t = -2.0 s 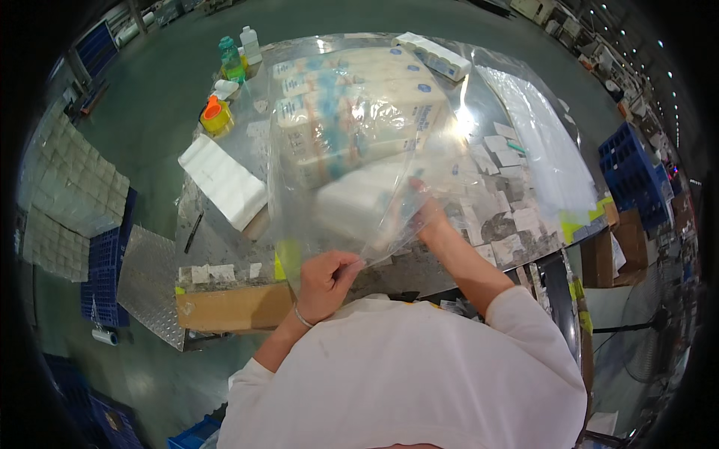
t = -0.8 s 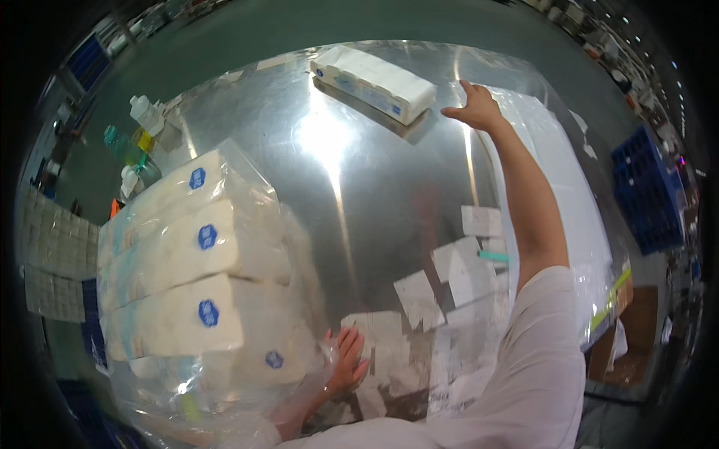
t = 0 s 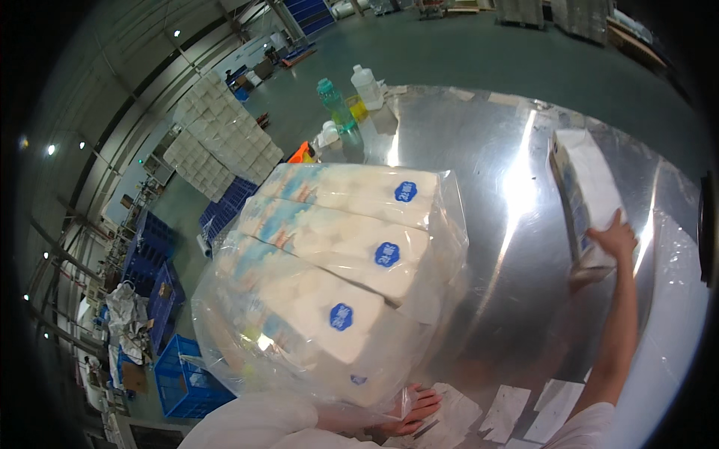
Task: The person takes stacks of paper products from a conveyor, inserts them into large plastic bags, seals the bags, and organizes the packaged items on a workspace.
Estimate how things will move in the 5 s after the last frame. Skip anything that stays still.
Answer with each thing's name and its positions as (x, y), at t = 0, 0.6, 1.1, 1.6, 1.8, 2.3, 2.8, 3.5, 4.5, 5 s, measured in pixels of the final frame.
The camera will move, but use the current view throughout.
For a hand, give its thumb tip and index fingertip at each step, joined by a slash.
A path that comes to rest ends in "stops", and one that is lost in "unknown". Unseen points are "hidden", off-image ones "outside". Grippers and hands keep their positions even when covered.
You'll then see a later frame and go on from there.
wrapped pack of paper rolls: (588, 200) (482, 403) outside outside outside outside outside outside outside outside
left hand: (420, 422)/(439, 406) (423, 390)/(436, 380) (378, 433)/(391, 443) outside/(383, 444) outside outside outside outside outside outside
right hand: (591, 235)/(622, 209) (417, 444)/outside outside outside outside outside outside outside outside outside

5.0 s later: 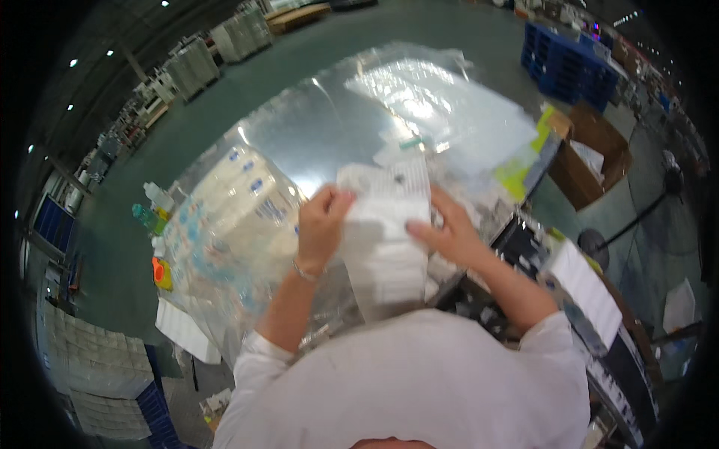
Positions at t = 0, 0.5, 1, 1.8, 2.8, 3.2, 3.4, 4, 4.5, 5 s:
wrapped pack of paper rolls: (384, 247) (394, 242) (391, 244) (387, 254) (393, 252) (388, 257) (382, 251) (383, 272) (429, 251) (415, 258)
left hand: (348, 193)/(349, 203) (368, 186)/(370, 186) (359, 202)/(359, 188) (341, 187)/(371, 177) (369, 198)/(370, 189) (354, 179)/(359, 189) (343, 180)/(350, 188) (347, 238)/(350, 235) (339, 266)/(336, 259) (368, 314)/(351, 273)
right hand: (412, 222)/(411, 197) (416, 170)/(420, 187) (403, 191)/(405, 191) (396, 182)/(401, 147) (409, 178)/(409, 191) (390, 164)/(399, 181) (393, 183)/(393, 189) (407, 230)/(399, 194) (385, 280)/(376, 230) (372, 292)/(363, 266)

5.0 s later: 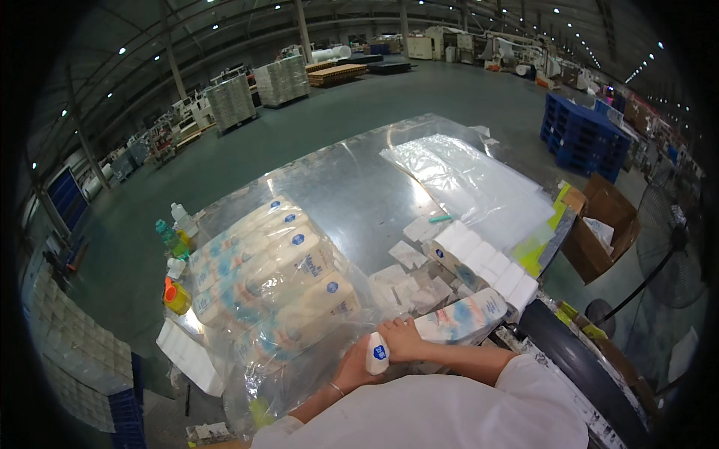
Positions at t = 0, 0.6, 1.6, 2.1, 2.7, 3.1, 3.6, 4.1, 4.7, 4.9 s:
large clear plastic bag: (279, 305) (279, 305) (279, 305) (279, 305) (279, 305) (252, 331) (244, 334) (291, 304) stops
wrapped pack of paper rolls: (436, 328) (455, 322) (433, 325) (428, 294) (401, 372) (353, 395) (269, 311) (276, 303) stops
wrapped pack of paper rolls: (483, 267) (483, 267) (483, 267) (483, 267) (483, 267) (483, 267) (483, 267) (483, 267) (474, 256) (442, 270)
left hand: (386, 375)/(374, 335) (411, 355)/(402, 315) (342, 333)/(344, 332) (383, 275)/(389, 275) (248, 407)/(231, 395) (256, 403)/(248, 403) (247, 394)/(249, 394) (267, 393)/(265, 395) (384, 373)/(384, 362) (413, 310)/(411, 301)
right hand: (391, 356)/(386, 331) (417, 350)/(415, 319) (467, 325)/(454, 298) (475, 310)/(454, 297) (459, 360)/(433, 356) (390, 399)/(380, 382) (279, 302)/(297, 286) (374, 287)/(382, 269) (500, 259)/(515, 252) (453, 281)/(470, 271)

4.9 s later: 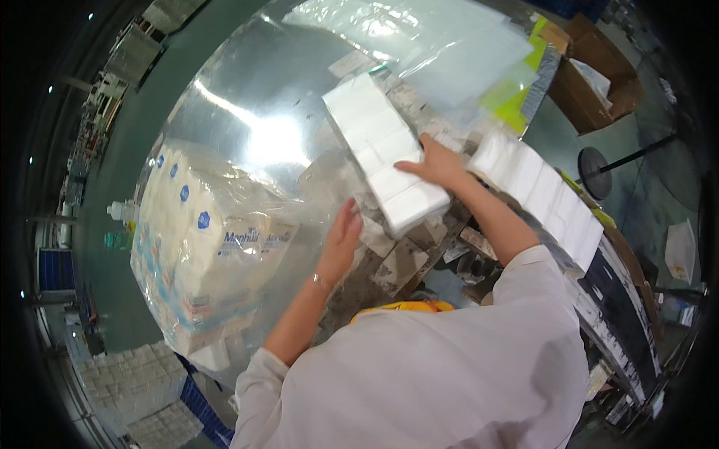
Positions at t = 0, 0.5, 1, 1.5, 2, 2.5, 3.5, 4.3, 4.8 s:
large clear plastic bag: (225, 253) (225, 253) (225, 253) (240, 279) (232, 296) (238, 261) (205, 260) stops
wrapped pack of paper rolls: (384, 152) (364, 177) (441, 235) (372, 343) (294, 266) (266, 276) stops
wrapped pack of paper rolls: (537, 200) (537, 200) (537, 200) (537, 200) (537, 200) (444, 139) (392, 185) (352, 321) (367, 342)
left hand: (354, 223)/(352, 206) (336, 212)/(355, 208) (291, 350)/(256, 335) (248, 356)/(245, 354) (247, 380)/(253, 378) (311, 351)/(311, 350) (352, 202)/(374, 200) (332, 295)/(298, 227) (351, 317)/(315, 254)
right hand: (401, 165)/(424, 143) (389, 163)/(376, 171) (502, 247)/(488, 244) (414, 351)/(401, 332) (274, 311)/(302, 268) (496, 170)/(498, 162) (414, 200)/(404, 197) (384, 321)/(386, 229) (409, 319)/(412, 263)

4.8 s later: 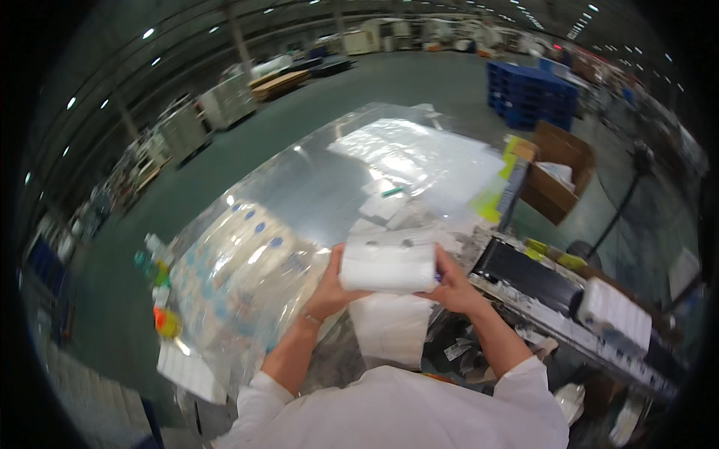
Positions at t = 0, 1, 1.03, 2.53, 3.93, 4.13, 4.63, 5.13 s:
wrapped pack of paper rolls: (389, 292) (378, 292) (378, 289) (373, 294) (387, 306) (389, 309) (388, 308) (418, 276)
left hand: (376, 295)/(358, 250) (368, 297)/(341, 247) (367, 296)/(343, 246) (353, 222)/(355, 233) (367, 254)/(365, 257) (367, 244)/(367, 254) (344, 226)/(357, 240) (319, 269)/(327, 266)
right hand: (415, 296)/(414, 247) (400, 289)/(400, 238) (402, 286)/(402, 236) (390, 240)/(396, 235) (405, 256)/(404, 254) (403, 248)/(406, 252) (403, 221)/(395, 214) (364, 302)/(377, 239)

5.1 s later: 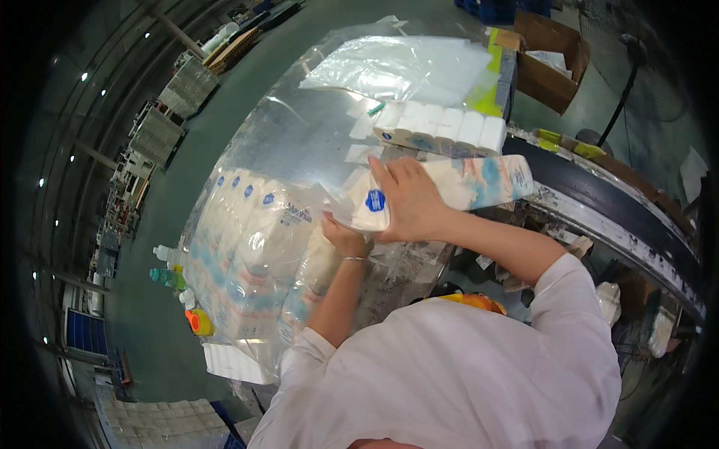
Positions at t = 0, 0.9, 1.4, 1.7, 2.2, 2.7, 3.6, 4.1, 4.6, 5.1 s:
large clear plastic bag: (256, 264) (256, 264) (256, 264) (256, 264) (256, 264) (256, 264) (256, 264) (245, 332) (251, 338) (280, 272)
wrapped pack of paper rolls: (438, 189) (436, 217) (415, 191) (393, 188) (369, 243) (333, 232) (492, 203) (396, 307) (300, 259) (289, 273)
left hand: (328, 206)/(336, 200) (361, 252)/(361, 252) (307, 209)/(323, 211) (263, 111)/(291, 112) (288, 210)/(308, 194) (280, 226)/(302, 196) (323, 347)/(284, 328) (286, 338)/(288, 339) (303, 341)/(300, 341) (325, 348)/(324, 348)
right hand: (384, 230)/(382, 156) (417, 249)/(405, 209) (469, 210)/(452, 162) (443, 195)/(423, 171) (455, 290)/(445, 248) (432, 332)/(450, 256) (517, 223)/(494, 192) (411, 294)/(402, 288) (294, 276)/(321, 230) (388, 204)/(382, 188)

